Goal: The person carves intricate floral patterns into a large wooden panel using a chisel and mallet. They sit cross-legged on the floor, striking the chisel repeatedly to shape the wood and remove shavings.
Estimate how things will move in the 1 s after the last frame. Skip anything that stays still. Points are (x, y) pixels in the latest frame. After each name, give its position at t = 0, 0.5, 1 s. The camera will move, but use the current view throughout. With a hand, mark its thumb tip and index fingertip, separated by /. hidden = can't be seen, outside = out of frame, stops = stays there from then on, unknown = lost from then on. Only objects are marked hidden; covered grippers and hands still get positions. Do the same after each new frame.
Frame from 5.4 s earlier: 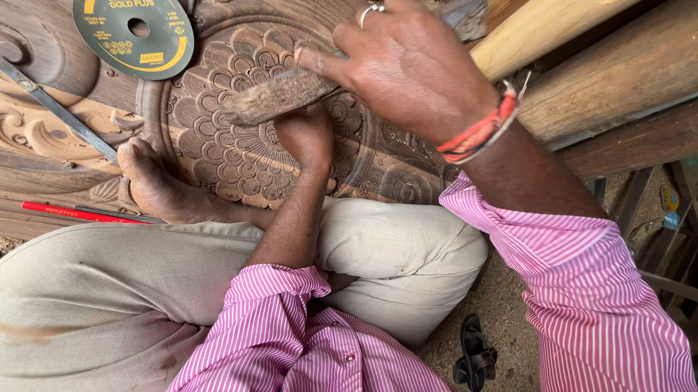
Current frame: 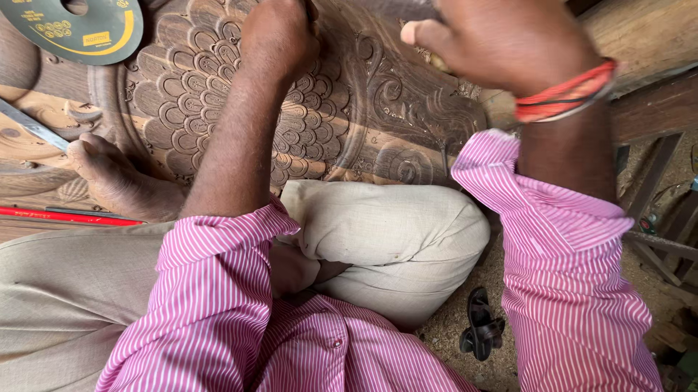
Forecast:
left hand: (306, 24)/(304, 20) (314, 21)/(305, 15) (324, 24)/(318, 20)

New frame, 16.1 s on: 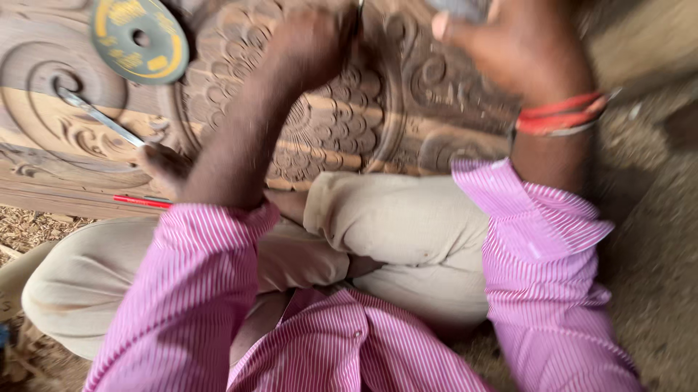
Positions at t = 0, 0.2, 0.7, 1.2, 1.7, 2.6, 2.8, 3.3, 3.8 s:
dark wooden mallet stick: (460, 9) (434, 15) (399, 67) (400, 63) (326, 35) (162, 106) (186, 97) (176, 98) (169, 100)
small metal carving chisel: (359, 15) (310, 78) (241, 91) (261, 92) (263, 85) hidden hidden hidden hidden
left hand: (351, 35)/(343, 22) (315, 78)/(311, 70) (252, 84)/(257, 80) (265, 77)/(258, 58) (262, 70)/(255, 50) (284, 66)/(263, 53) (281, 69)/(262, 57) (291, 66)/(284, 67) (287, 69)/(281, 74)
right hand: (443, 28)/outside (436, 66)/(463, 1) (409, 123)/(437, 80) (404, 118)/(440, 64) (336, 104)/(356, 8) (177, 62)/(154, 66) (196, 60)/(170, 58) (193, 61)/(161, 62) (187, 64)/(155, 60)

